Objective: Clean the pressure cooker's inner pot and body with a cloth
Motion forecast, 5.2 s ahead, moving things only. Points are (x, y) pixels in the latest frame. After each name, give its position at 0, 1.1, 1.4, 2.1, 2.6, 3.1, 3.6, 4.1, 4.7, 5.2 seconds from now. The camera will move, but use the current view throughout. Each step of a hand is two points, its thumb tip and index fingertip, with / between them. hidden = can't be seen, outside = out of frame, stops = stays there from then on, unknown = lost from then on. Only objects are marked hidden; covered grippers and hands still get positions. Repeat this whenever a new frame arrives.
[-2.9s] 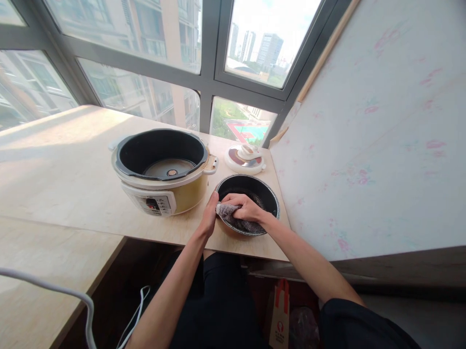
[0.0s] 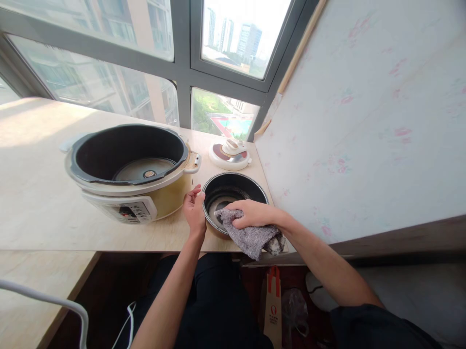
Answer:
gray-purple cleaning cloth: (249, 234) (227, 218) (236, 224) (219, 207) (235, 223) (231, 219) (228, 211) (232, 216) (229, 216) (234, 226)
right hand: (235, 224)/(221, 218) (216, 222)/(213, 211) (239, 235)/(227, 225) (210, 193)/(218, 184) (224, 230)/(217, 223) (224, 225)/(214, 219) (224, 198)/(223, 193) (221, 205)/(228, 195) (221, 219)/(220, 199) (223, 228)/(205, 220)

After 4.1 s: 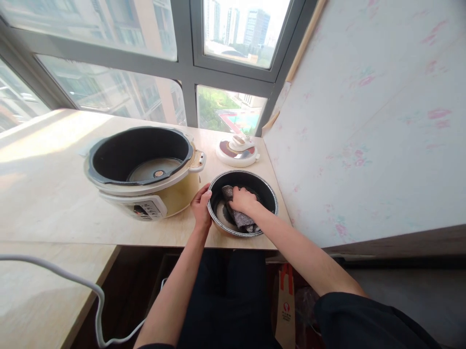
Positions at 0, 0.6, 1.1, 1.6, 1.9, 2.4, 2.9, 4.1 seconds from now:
gray-purple cleaning cloth: (239, 212) (236, 212) (241, 223) (251, 207) (244, 193) (235, 203) (244, 226) (229, 188)
right hand: (228, 202)/(235, 192) (228, 215)/(227, 196) (230, 224)/(212, 217) (248, 213)/(238, 215) (228, 197)/(226, 198) (221, 209)/(211, 203) (237, 228)/(225, 229) (218, 212)/(219, 216)

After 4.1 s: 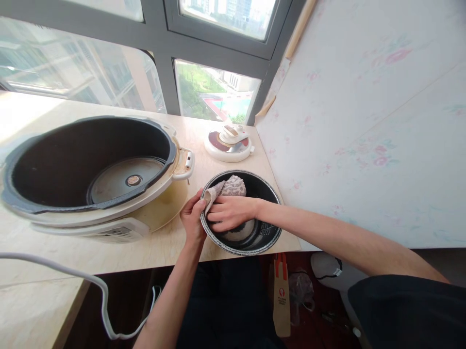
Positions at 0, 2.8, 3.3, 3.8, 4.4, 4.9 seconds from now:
gold inner pot with black lining: (240, 212) (241, 205) (238, 203) (236, 203) (238, 205) (243, 209)
gray-purple cleaning cloth: (226, 192) (223, 220) (238, 226) (249, 215) (263, 203) (312, 195)
left hand: (204, 199)/(201, 191) (202, 204)/(197, 200) (200, 205)/(196, 200) (201, 204)/(199, 197) (202, 203)/(202, 197) (251, 239)/(253, 220)
right hand: (215, 223)/(216, 226) (210, 207)/(207, 204) (222, 227)/(217, 225) unknown

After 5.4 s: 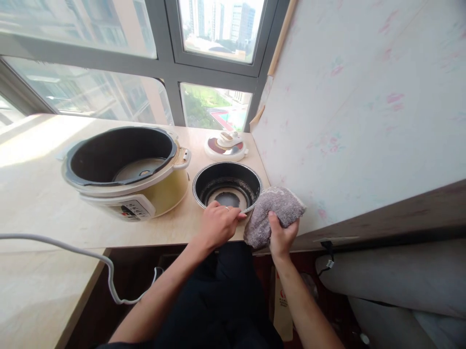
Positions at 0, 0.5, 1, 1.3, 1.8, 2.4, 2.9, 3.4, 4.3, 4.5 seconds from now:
gold inner pot with black lining: (227, 190) (220, 187) (220, 193) (222, 195) (225, 196) (224, 195) (222, 197) (222, 196) (222, 201) (220, 203)
gray-purple cleaning cloth: (272, 215) (243, 206) (263, 187) (264, 185) (266, 192) (260, 207) (261, 211) (263, 211) (249, 219) (258, 214)
left hand: (243, 213)/(236, 219) (230, 192)/(227, 204) (219, 188)/(208, 206) (215, 190)/(205, 206) (213, 198)/(212, 205) (224, 197)/(216, 200) (223, 197)/(206, 208) (221, 195)/(209, 204) (221, 184)/(215, 206) (213, 180)/(206, 205)
right hand: (270, 212)/(280, 208) (232, 212)/(250, 192) (258, 177)/(261, 172) (259, 177)/(259, 174) (263, 185)/(263, 179) (258, 197)/(261, 186) (255, 203)/(249, 176) (253, 199)/(246, 187) (247, 203)/(243, 186) (256, 199)/(253, 181)

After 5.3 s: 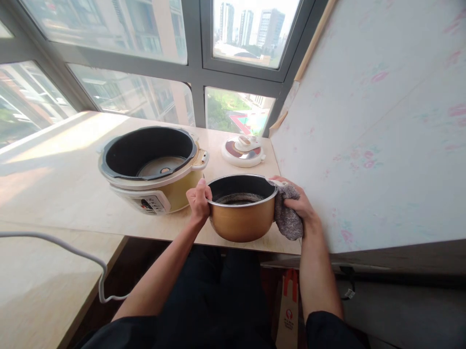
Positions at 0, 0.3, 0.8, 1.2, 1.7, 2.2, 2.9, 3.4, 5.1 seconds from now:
gold inner pot with black lining: (241, 207) (240, 207) (233, 208) (235, 209) (235, 210) (235, 219) (239, 213) (239, 209) (243, 183)
gray-purple cleaning cloth: (288, 210) (289, 217) (266, 233) (252, 226) (277, 206) (277, 216) (287, 223) (271, 226) (274, 207)
left hand: (203, 178)/(207, 204) (194, 179)/(208, 201) (242, 195)/(233, 215) (223, 184)/(209, 208) (211, 184)/(197, 202) (206, 187)/(198, 209) (199, 178)/(217, 191) (243, 189)/(230, 210) (206, 166)/(198, 179)
right hand: (283, 203)/(272, 184) (279, 202)/(271, 194) (258, 209)/(251, 201) (252, 212)/(249, 192) (271, 195)/(268, 184) (267, 201)/(260, 190) (281, 207)/(272, 198) (269, 203)/(263, 194) (283, 200)/(284, 197)

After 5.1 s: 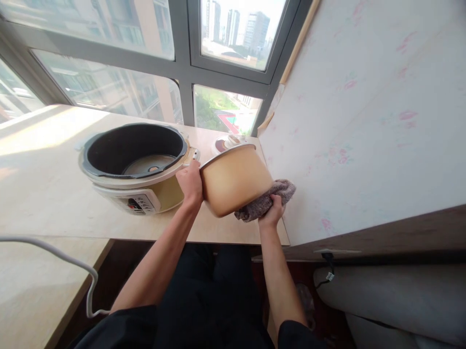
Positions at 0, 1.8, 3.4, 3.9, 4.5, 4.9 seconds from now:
gold inner pot with black lining: (234, 179) (241, 185) (239, 182) (237, 184) (227, 184) (212, 185)
gray-purple cleaning cloth: (264, 203) hidden hidden (282, 240) (223, 203) (162, 176)
left hand: (199, 164)/(191, 177) (218, 173)/(214, 194) (230, 192)/(222, 204) (230, 196)/(223, 208) (182, 182)/(214, 183) (178, 205)/(173, 166)

